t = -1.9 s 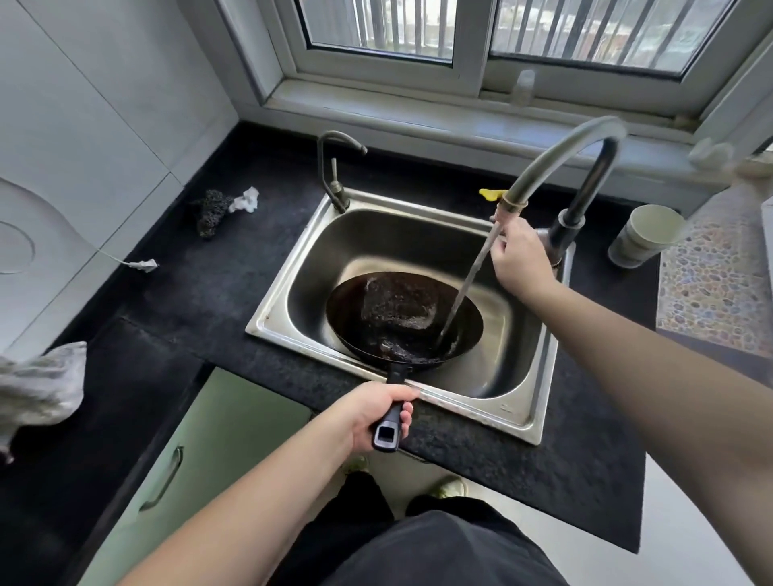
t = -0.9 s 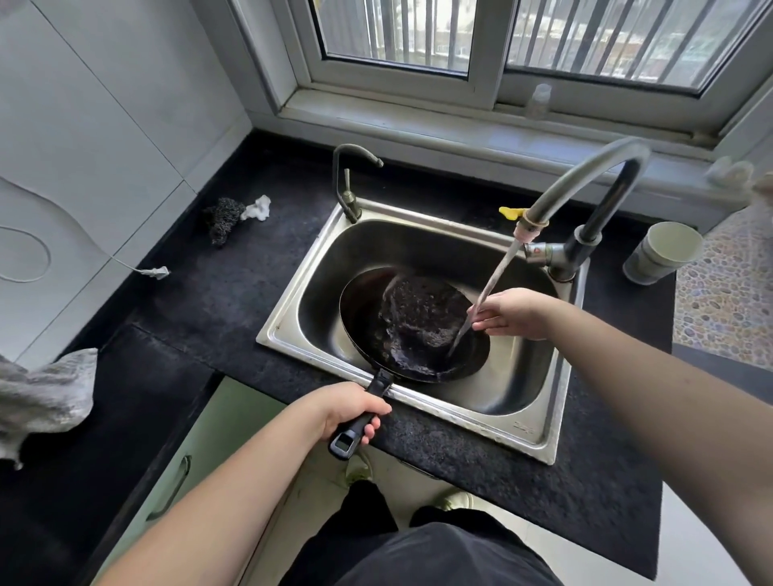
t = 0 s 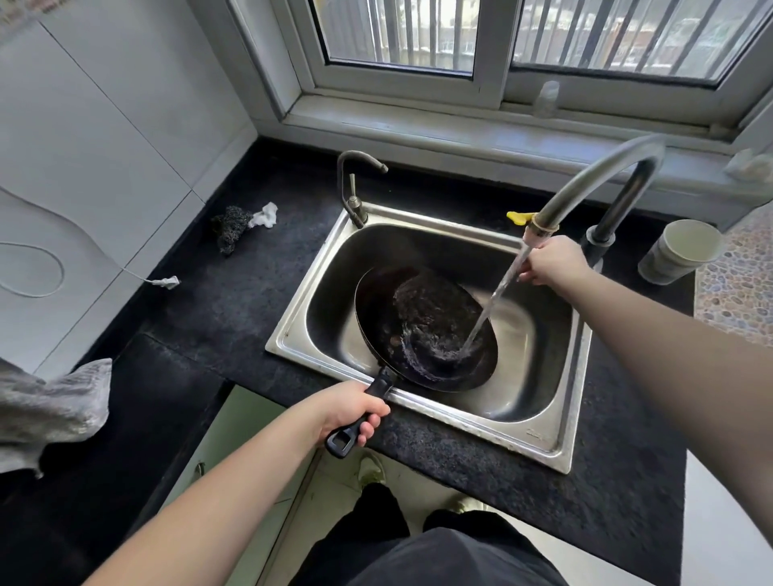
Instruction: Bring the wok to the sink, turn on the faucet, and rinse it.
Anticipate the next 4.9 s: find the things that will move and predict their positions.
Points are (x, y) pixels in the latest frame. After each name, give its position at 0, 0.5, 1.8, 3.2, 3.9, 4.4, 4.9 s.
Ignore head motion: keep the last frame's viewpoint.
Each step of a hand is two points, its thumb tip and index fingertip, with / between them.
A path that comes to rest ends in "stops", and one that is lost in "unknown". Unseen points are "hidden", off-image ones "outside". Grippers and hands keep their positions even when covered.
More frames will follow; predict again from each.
black wok: (425, 329) (439, 333) (421, 340) (404, 323) (374, 321) (385, 307) (372, 335)
left hand: (386, 411)/(380, 406) (391, 422)/(383, 418) (405, 414)/(397, 425) (365, 448)/(362, 441) (348, 463)/(333, 461) (330, 474)/(332, 461) (347, 442)/(342, 441)
right hand: (528, 247)/(519, 265) (547, 227)/(545, 263) (465, 362)/(458, 360) (359, 390)/(335, 414) (342, 405)/(330, 424) (326, 408)/(312, 427) (330, 393)/(312, 409)

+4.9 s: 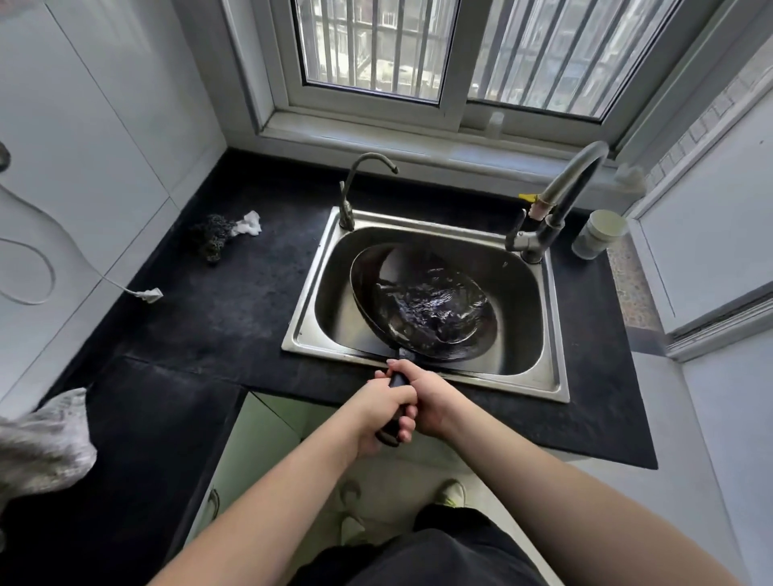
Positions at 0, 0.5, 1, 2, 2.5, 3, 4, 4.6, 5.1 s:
black wok: (424, 302) (421, 280) (428, 263) (424, 282) (425, 270) (428, 263) (424, 296) (466, 314) (450, 297)
left hand: (414, 401)/(415, 397) (432, 435)/(437, 418) (414, 406)/(418, 400) (420, 385)/(415, 377) unknown
right hand: (386, 363)/(375, 379) (401, 386)/(400, 404) (392, 363)/(388, 377) (394, 345)/(388, 370) (390, 350)/(398, 380) (393, 346)/(413, 384) (401, 364)/(396, 397) (441, 366)/(462, 400) (411, 398)/(423, 414)

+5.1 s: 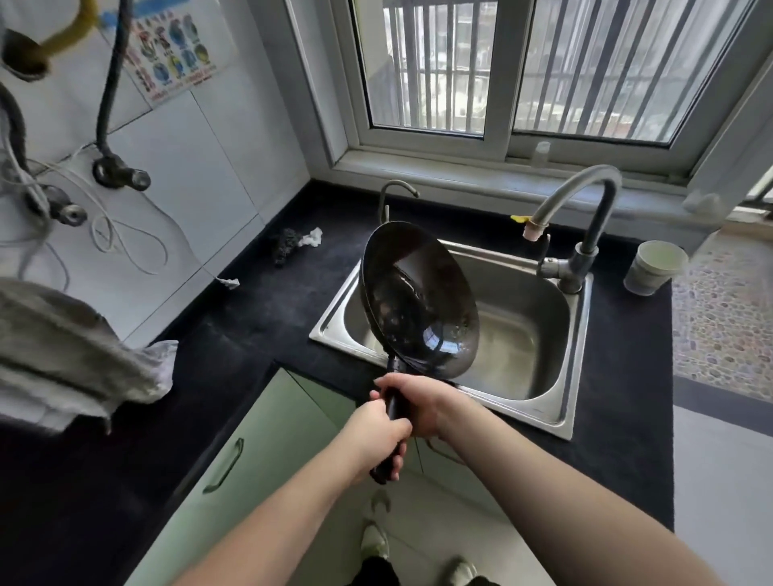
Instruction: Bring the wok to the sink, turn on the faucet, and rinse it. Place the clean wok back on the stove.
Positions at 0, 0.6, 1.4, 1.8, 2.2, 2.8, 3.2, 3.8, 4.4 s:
black wok: (419, 301) (402, 290) (461, 264) (449, 268) (448, 273) (447, 291) (448, 285) (370, 338) outside
left hand: (398, 430)/(400, 426) (397, 430)/(396, 432) (413, 407)/(409, 402) (413, 418)/(401, 415) (407, 411)/(407, 421) (420, 431)/(418, 436) (422, 443)/(417, 439) (352, 520)/(331, 534) outside
right hand: (375, 385)/(377, 397) (354, 385)/(375, 401) (393, 354)/(407, 364) (389, 367)/(403, 372) (389, 357)/(400, 361) (393, 377)/(402, 383) (402, 369)/(405, 385) (320, 440)/(340, 469) outside

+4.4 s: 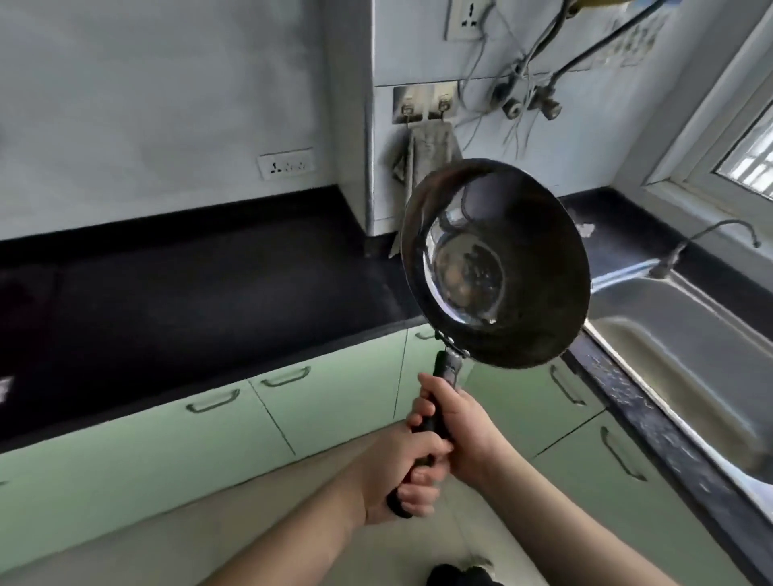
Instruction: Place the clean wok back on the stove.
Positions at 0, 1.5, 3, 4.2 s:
black wok: (496, 263) outside hidden hidden
left hand: (451, 451)/(433, 458) outside unknown
right hand: (414, 377)/(432, 398) outside unknown

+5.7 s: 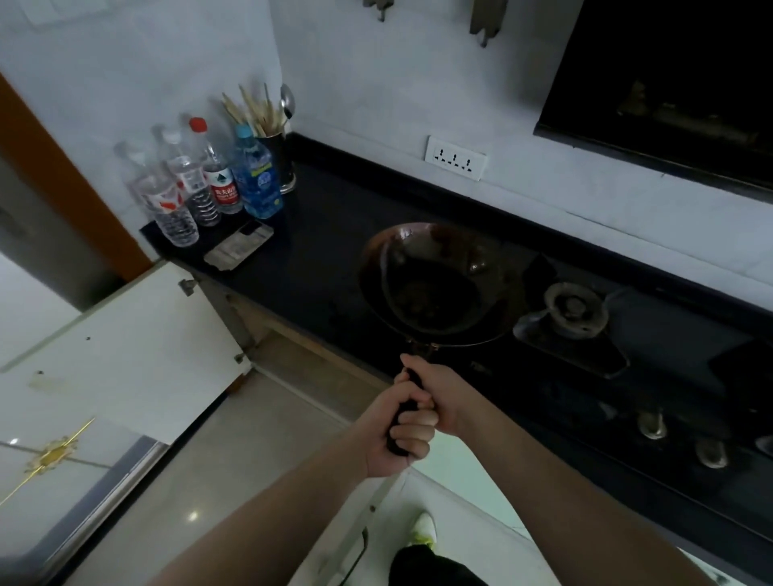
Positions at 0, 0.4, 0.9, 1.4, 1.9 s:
black wok: (440, 285) (455, 263) (457, 251) (453, 253) (452, 258)
left hand: (440, 402)/(419, 407) (455, 368)/(435, 373) (456, 349)/(440, 355) (427, 349)/(426, 362) (414, 356)/(416, 367)
right hand: (401, 357)/(403, 382) (414, 334)/(418, 353) (416, 321)/(419, 337) (405, 318)/(404, 332) (422, 335)/(404, 340)

